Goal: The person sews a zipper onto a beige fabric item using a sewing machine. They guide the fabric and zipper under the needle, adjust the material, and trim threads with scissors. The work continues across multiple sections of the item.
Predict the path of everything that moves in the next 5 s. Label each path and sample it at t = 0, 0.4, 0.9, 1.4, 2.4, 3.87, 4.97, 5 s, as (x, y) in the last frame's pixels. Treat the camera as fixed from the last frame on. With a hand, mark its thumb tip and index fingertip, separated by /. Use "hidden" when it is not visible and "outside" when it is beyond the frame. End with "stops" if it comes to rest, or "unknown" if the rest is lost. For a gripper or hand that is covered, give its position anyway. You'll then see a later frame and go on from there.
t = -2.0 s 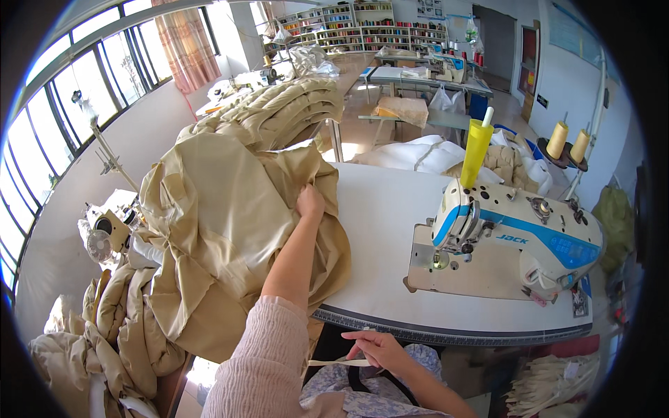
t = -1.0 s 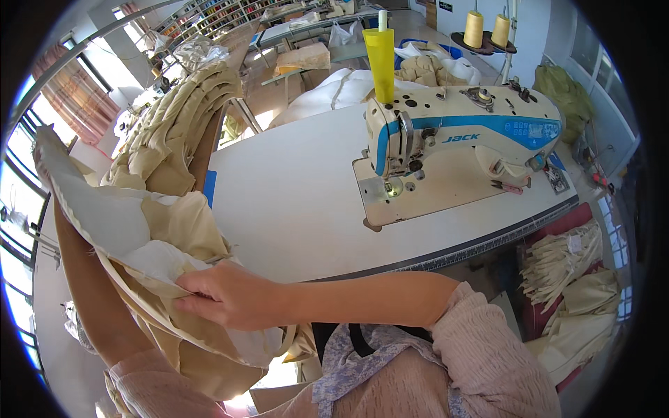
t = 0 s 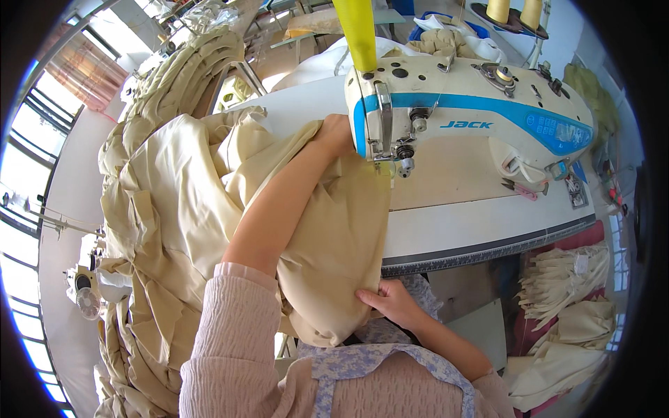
beige padded jacket with white lining: (235, 209) (239, 222) (238, 224) (248, 237) (245, 262) (245, 262) (280, 241) (281, 240)
long beige zipper: hidden hidden hidden (387, 319) (399, 290) (363, 268) (380, 250) (380, 251)
left hand: (360, 136)/(357, 131) (340, 182)/(329, 169) (295, 173)/(298, 162) (355, 250)/(362, 216) (389, 275)/(394, 269) (348, 177)/(346, 181) (380, 192)/(377, 188) (380, 191)/(377, 187)
right hand: (354, 296)/(350, 299) (342, 322)/(336, 320) (368, 320)/(366, 320) (379, 299)/(374, 296) (384, 298)/(390, 270) (368, 344)/(358, 337) (378, 298)/(380, 304) (377, 298)/(380, 304)

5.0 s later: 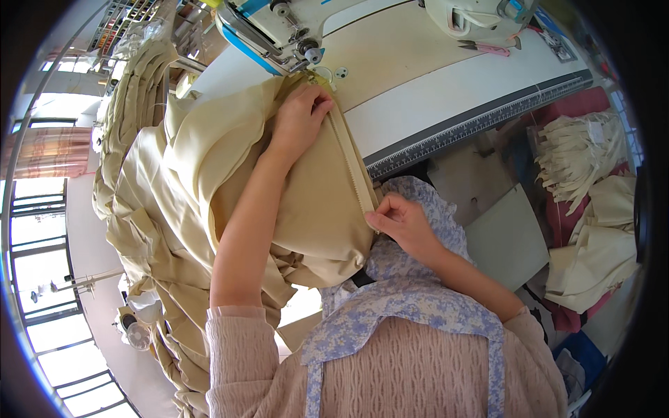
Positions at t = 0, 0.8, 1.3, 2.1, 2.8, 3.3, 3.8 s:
beige padded jacket with white lining: (230, 188) (230, 188) (225, 189) (232, 184) (215, 187) (206, 182) (201, 167)
long beige zipper: (352, 162) (352, 164) (354, 164) (361, 176) (361, 163) (361, 142) (362, 140)
left hand: (329, 104)/(324, 101) (328, 102)/(322, 97) (334, 102)/(329, 95) (346, 142)/(337, 116) (350, 143)/(338, 115) (355, 145)/(342, 114) (347, 133)/(331, 104)
right hand: (367, 214)/(375, 220) (364, 213)/(369, 215) (367, 215)/(373, 217) (369, 217)/(378, 220) (373, 216)/(381, 218) (343, 83)/(348, 77) (333, 75)/(333, 65)

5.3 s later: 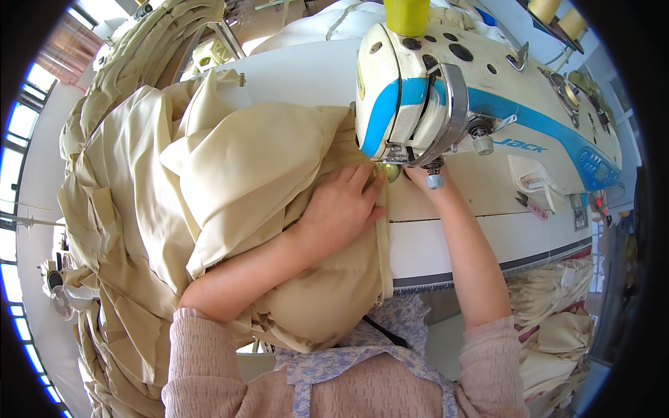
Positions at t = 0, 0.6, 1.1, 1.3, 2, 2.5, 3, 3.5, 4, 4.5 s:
beige padded jacket with white lining: (225, 204) (225, 221) (224, 229) (220, 223) (229, 217) (229, 207) (224, 202) (205, 251) (194, 262) (209, 215)
long beige zipper: (384, 240) (382, 267) (328, 254) (301, 232) (375, 258) (381, 255) (375, 238) (339, 283) (357, 305) (355, 298)
left hand: (377, 212)/(382, 177) (365, 242)/(386, 218) (330, 222)/(338, 208) (304, 190)/(312, 188) (364, 251)/(375, 239) (368, 251)/(376, 240) (370, 211)/(379, 199) (201, 342)/(228, 345) (100, 338)/(103, 321) (354, 252)/(359, 220)
right hand: (402, 145)/(404, 138) (372, 319)/(366, 311) (363, 285)/(356, 276) (350, 272)/(348, 266) (376, 299)/(369, 289) (377, 300)/(379, 290) (374, 268)/(377, 256) (299, 348)/(296, 349) (333, 344)/(319, 339) (346, 334)/(345, 329)

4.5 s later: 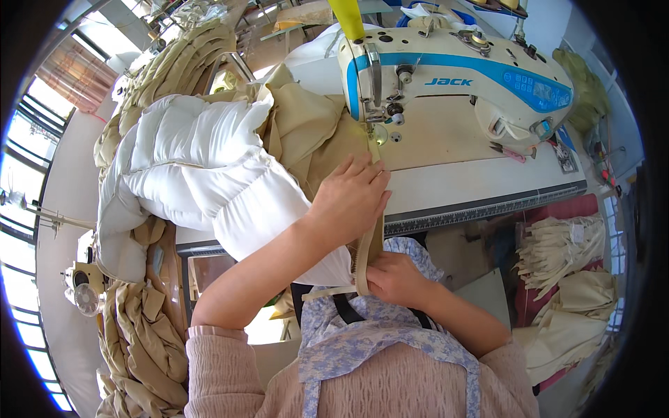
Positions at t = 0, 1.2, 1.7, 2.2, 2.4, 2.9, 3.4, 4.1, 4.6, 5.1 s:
beige padded jacket with white lining: (251, 172) (268, 174) (269, 173) (267, 171) (267, 165) (270, 166) (264, 156) (269, 172) (266, 175) (272, 166)
long beige zipper: (368, 238) (383, 212) (388, 210) (389, 203) (384, 204) (384, 202) (383, 188) (390, 175) (396, 196) (383, 205)
left hand: (361, 192)/(362, 168) (367, 198)/(379, 181) (371, 203)/(382, 186) (374, 195)/(380, 182) (366, 194)/(379, 176) (366, 197)/(382, 175) (364, 172)/(376, 156) (333, 210)/(335, 176) (375, 211)/(382, 198) (277, 195)/(282, 174)
right hand: (365, 283)/(364, 277) (385, 241)/(388, 236) (383, 245)/(380, 237) (385, 241)/(377, 231) (386, 240)/(380, 231) (392, 247)/(387, 241) (385, 218)/(378, 205) (364, 279)/(376, 270) (402, 250)/(401, 251) (381, 257)/(389, 253)

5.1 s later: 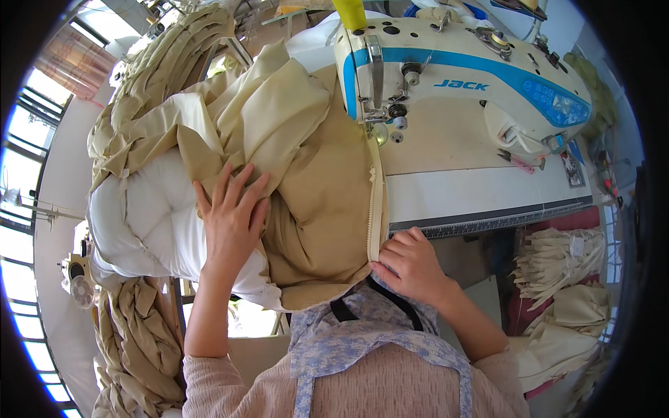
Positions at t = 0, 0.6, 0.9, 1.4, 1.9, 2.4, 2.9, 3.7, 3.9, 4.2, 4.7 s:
beige padded jacket with white lining: (256, 167) (244, 181) (241, 182) (243, 182) (243, 182) (240, 183) (241, 184) (243, 176) (243, 183) (242, 187) (242, 188)
long beige zipper: (375, 209) (381, 207) (388, 200) (381, 184) (378, 182) (376, 176) stops
left hand: (262, 198)/(267, 175) (354, 189)/(358, 170) (372, 173)/(363, 160) (366, 175)/(361, 172) (366, 174)/(362, 172) (362, 162)/(356, 161) (352, 126)/(346, 123) (371, 172)/(365, 172) (362, 174)/(356, 174) (359, 137)/(354, 136) (358, 125)/(353, 123)
right hand: (371, 265)/(380, 262) (381, 270)/(371, 281) (395, 259)/(378, 270) (379, 210)/(389, 186) (385, 211)/(384, 179) (385, 214)/(383, 184) (384, 215)/(378, 186) (387, 212)/(383, 182) (385, 216)/(380, 186) stops

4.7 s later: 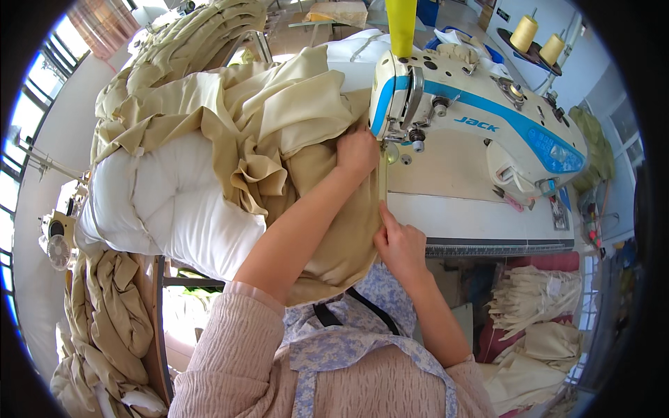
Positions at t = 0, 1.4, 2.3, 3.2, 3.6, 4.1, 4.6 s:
beige padded jacket with white lining: (251, 178) (247, 149) (265, 171) (272, 162) (266, 161) (275, 156) (275, 157)
long beige zipper: (383, 188) (384, 225) (368, 229) (386, 215) (387, 214) (380, 210) (383, 216)
left hand: (372, 142)/(367, 139) (340, 178)/(344, 150) (357, 203)/(376, 183) (378, 208)/(378, 202) (372, 211)/(380, 202) (363, 211)/(377, 195) (361, 219)/(377, 206)
right hand: (382, 228)/(382, 202) (302, 300)/(315, 296) (376, 279)/(368, 263) (372, 270)/(367, 261) (374, 266)/(363, 255) (369, 270)/(367, 261) (371, 277)/(366, 267)

